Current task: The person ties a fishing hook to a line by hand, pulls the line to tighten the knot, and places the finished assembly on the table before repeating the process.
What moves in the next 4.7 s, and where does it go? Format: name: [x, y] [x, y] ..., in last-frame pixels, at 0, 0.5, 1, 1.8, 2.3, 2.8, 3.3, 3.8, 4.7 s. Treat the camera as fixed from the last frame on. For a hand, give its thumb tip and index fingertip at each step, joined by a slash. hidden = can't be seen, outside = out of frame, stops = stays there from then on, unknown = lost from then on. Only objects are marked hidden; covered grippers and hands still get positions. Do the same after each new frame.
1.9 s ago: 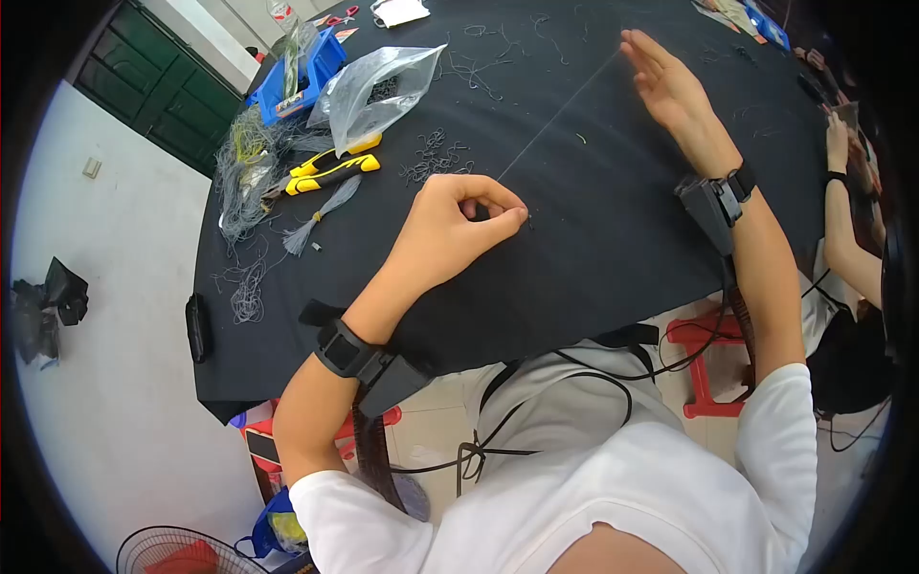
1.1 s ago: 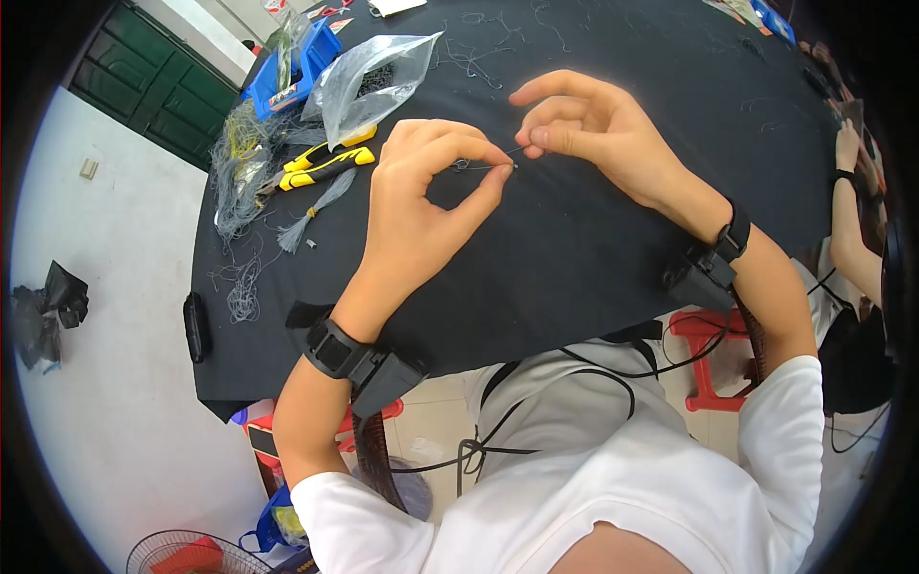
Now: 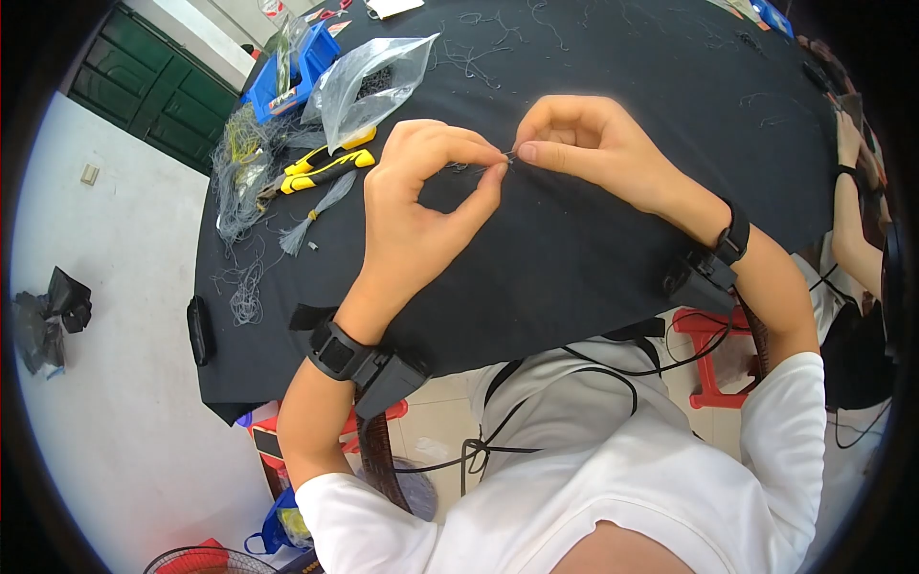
thin grey fishing line with hook: [511, 155] [511, 153] [509, 145] [510, 162] [508, 162] [506, 162] [506, 162] [502, 159] [519, 177]
left hand: [488, 175]/[490, 162] [490, 172]/[493, 159] [488, 164]/[491, 150] [499, 167]/[498, 155] [496, 166]/[492, 159] [494, 164]/[491, 159] [492, 160]/[492, 151] [480, 154]/[479, 142] [507, 174]/[508, 161]
right hand: [529, 153]/[518, 152] [529, 150]/[521, 150] [529, 142]/[522, 143] [518, 167]/[519, 172] [520, 169]/[516, 168] [521, 166]/[508, 159] [523, 163]/[523, 165] [529, 178]/[534, 174] [526, 187]/[532, 191]

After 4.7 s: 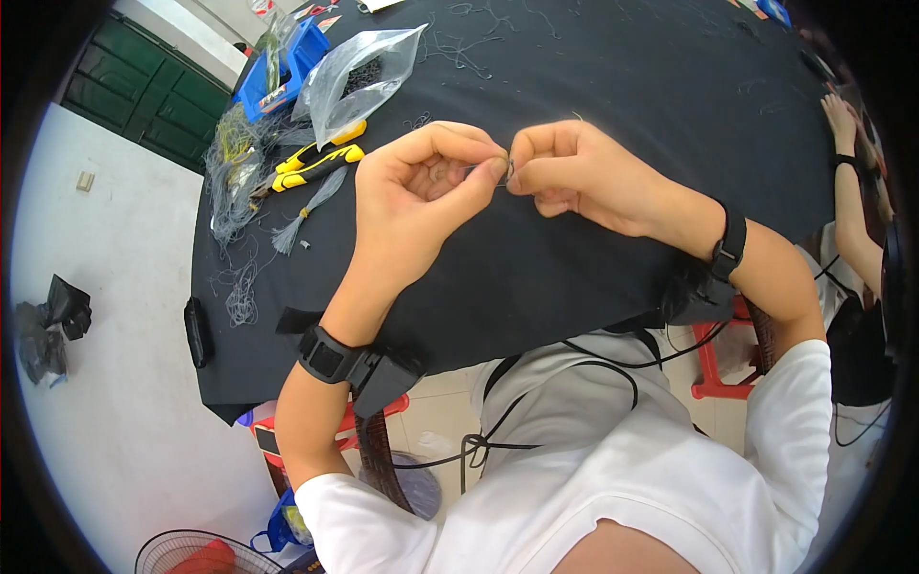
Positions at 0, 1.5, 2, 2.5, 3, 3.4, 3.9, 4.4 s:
thin grey fishing line with hook: [508, 169] [515, 167] [504, 157] [534, 170] [497, 158] [526, 158] [525, 164] [520, 169]
left hand: [495, 166]/[496, 154] [496, 169]/[500, 154] [494, 159]/[492, 147] [511, 186]/[515, 169] [483, 150]/[480, 137] [518, 183]/[519, 171] [504, 173]/[508, 155] [494, 174]/[502, 155]
right hand: [515, 180]/[523, 184] [511, 161]/[508, 163] [522, 180]/[527, 167] [521, 152]/[521, 154] [514, 195]/[531, 193] [533, 139]/[542, 134] [521, 153]/[534, 156] [518, 161]/[532, 166]

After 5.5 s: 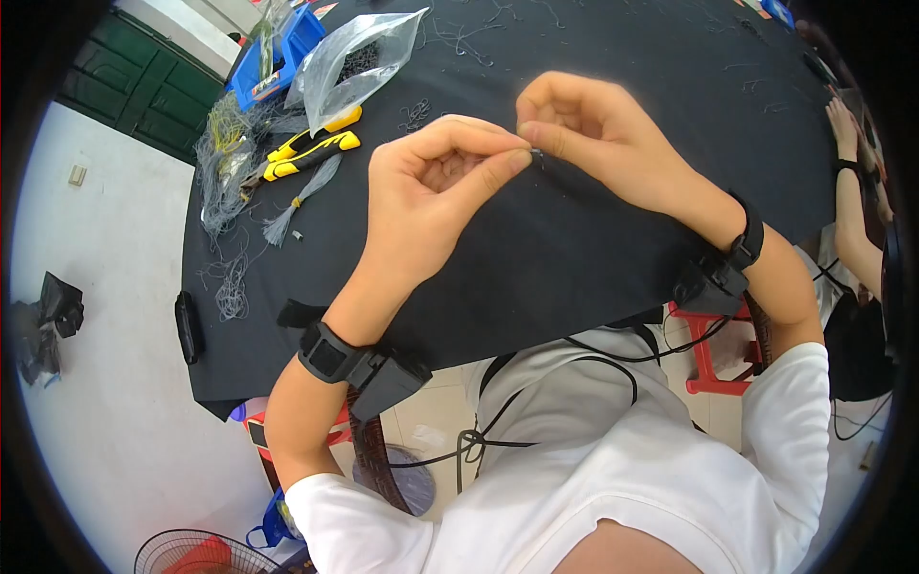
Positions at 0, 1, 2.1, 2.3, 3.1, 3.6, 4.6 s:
thin grey fishing line with hook: [536, 152] [542, 158] [538, 153] [549, 162] [527, 168] [496, 143] [498, 154]
left hand: [518, 161]/[520, 145] [524, 169]/[529, 153] [519, 163]/[520, 150] [532, 175]/[534, 164] [511, 159]/[516, 139] [473, 129]/[479, 114] [496, 142]/[487, 125]
right hand: [526, 135]/[527, 138] [530, 126]/[528, 121] [540, 132]/[538, 130] [536, 120]/[535, 118] [508, 181]/[515, 188] [517, 161]/[503, 146] [530, 140]/[522, 146]

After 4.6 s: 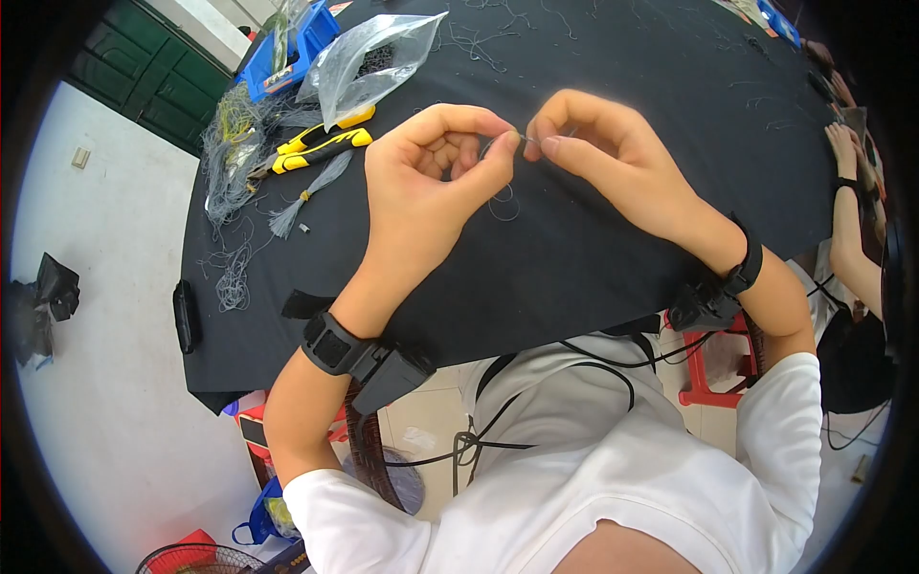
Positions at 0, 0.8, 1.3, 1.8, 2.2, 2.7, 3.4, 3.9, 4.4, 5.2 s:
thin grey fishing line with hook: [514, 158] [441, 113] [417, 118] [458, 65] [498, 32] [509, 3] [504, 103] [601, 78] [778, 28] outside
left hand: [513, 147]/[505, 130] [309, 85]/[301, 84] [259, 105]/[250, 109] [305, 76]/[305, 71] [337, 71]/[334, 57] [332, 72]/[332, 67] [443, 98]/[445, 85] [472, 122]/[478, 106] [510, 168]/[524, 170] [489, 163]/[505, 160]
right hand: [546, 147]/[536, 152] [555, 163]/[549, 186] [563, 172]/[543, 193] [602, 56]/[588, 68] [651, 25]/[633, 32] [699, 11]/[694, 10] [586, 80]/[561, 33] [720, 60]/[697, 58] unknown

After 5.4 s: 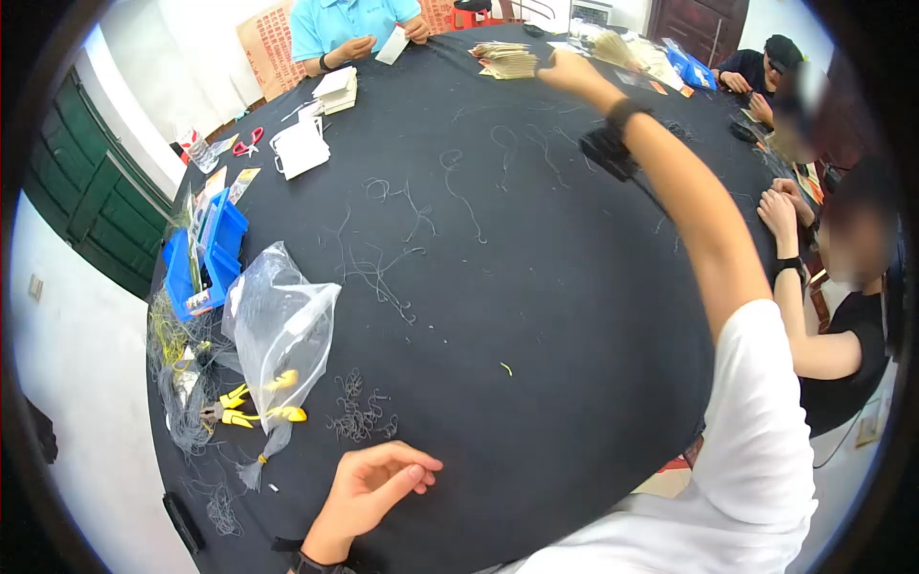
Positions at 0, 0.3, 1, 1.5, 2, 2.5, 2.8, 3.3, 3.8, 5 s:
curved grey fishing line: hidden hidden hidden [695, 270] [696, 268] [642, 334] outside [423, 528] [420, 532] [392, 480]
left hand: [421, 471]/[434, 463] [429, 475]/[443, 468] [441, 484]/[454, 475] [440, 480]/[454, 473] [441, 480]/[454, 472] [441, 484]/[454, 475] [352, 480]/[416, 428] [414, 474]/[436, 465] [411, 481]/[431, 478] [384, 435]/[385, 421]
right hand: [542, 73]/[547, 69] [671, 203]/[663, 203] [703, 259]/[701, 255] [703, 272]/[702, 264] [706, 272]/[704, 263] [663, 350]/[661, 341] outside [435, 449]/[428, 437] [435, 471]/[419, 460] [438, 466]/[428, 460]

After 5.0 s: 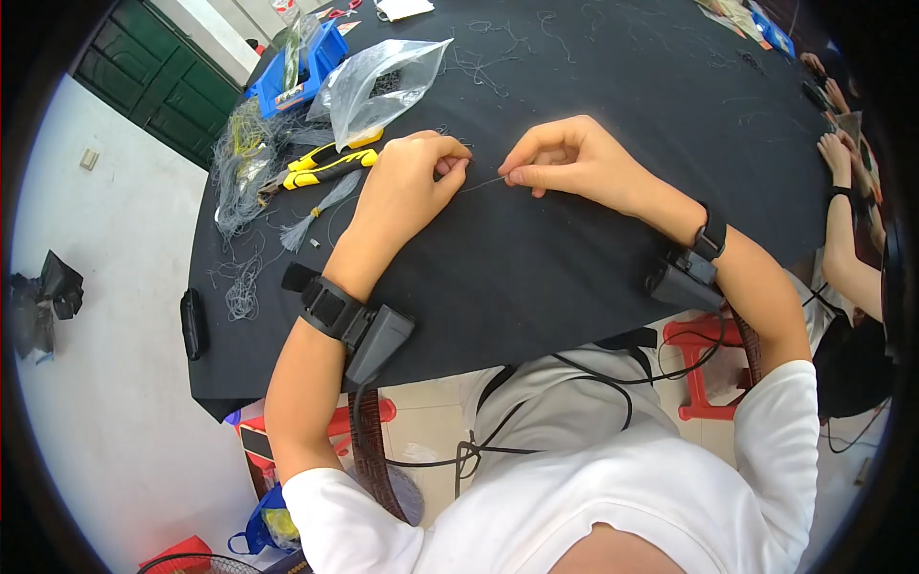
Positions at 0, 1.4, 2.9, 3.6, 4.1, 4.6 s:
curved grey fishing line: [462, 192] [353, 202] [363, 197] [377, 206] [372, 216] [370, 226]
small dark fishing hook: [468, 152] [507, 166] [515, 176] [511, 164] stops
left hand: [462, 165]/[466, 152] [500, 176]/[502, 165] [506, 183]/[505, 176] [499, 158]/[517, 174] [498, 169]/[505, 169] [491, 165]/[498, 166]
right hand: [517, 175]/[507, 174] [522, 164]/[516, 165] [525, 179]/[522, 173] [532, 169]/[529, 166] [527, 172]/[526, 167] [524, 165]/[517, 156]

